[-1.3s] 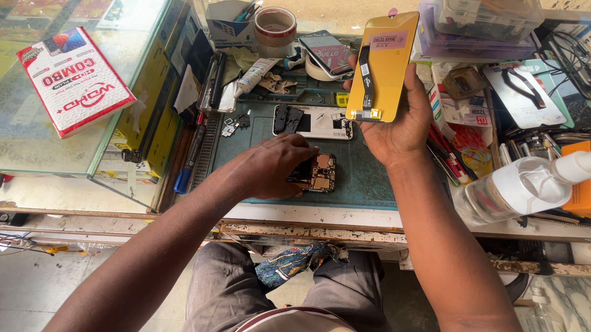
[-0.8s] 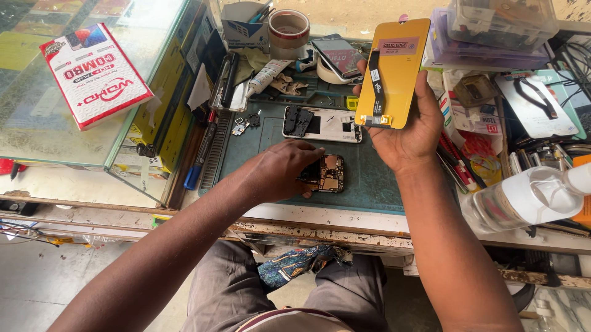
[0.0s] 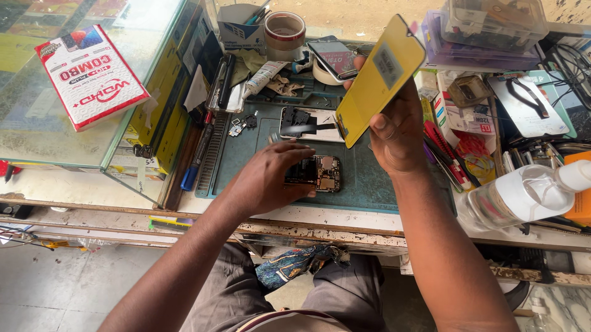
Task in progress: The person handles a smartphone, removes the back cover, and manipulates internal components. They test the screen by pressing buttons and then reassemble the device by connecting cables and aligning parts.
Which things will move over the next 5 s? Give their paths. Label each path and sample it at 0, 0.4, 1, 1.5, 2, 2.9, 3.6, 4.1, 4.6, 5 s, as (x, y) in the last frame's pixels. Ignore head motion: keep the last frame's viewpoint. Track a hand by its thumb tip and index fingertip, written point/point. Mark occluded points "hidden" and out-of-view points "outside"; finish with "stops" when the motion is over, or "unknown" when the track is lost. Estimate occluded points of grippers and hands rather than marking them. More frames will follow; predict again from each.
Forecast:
yellow replacement phone screen with flex cable: (380, 81) (364, 95) (348, 107) (344, 109) (330, 124) (331, 162) (337, 164) stops
left hand: (312, 192)/(311, 150) (321, 166)/(312, 136) (291, 135)/(299, 141) (282, 105)/(296, 106) (293, 85)/(304, 91) (326, 112)/(331, 120) (328, 117)/(333, 119) stops
right hand: (377, 121)/(381, 60) (354, 139)/(361, 74) (336, 145)/(365, 61) (325, 138)/(361, 79) (347, 118)/(341, 91) (334, 118)/(332, 105) (336, 118)/(340, 110) stops

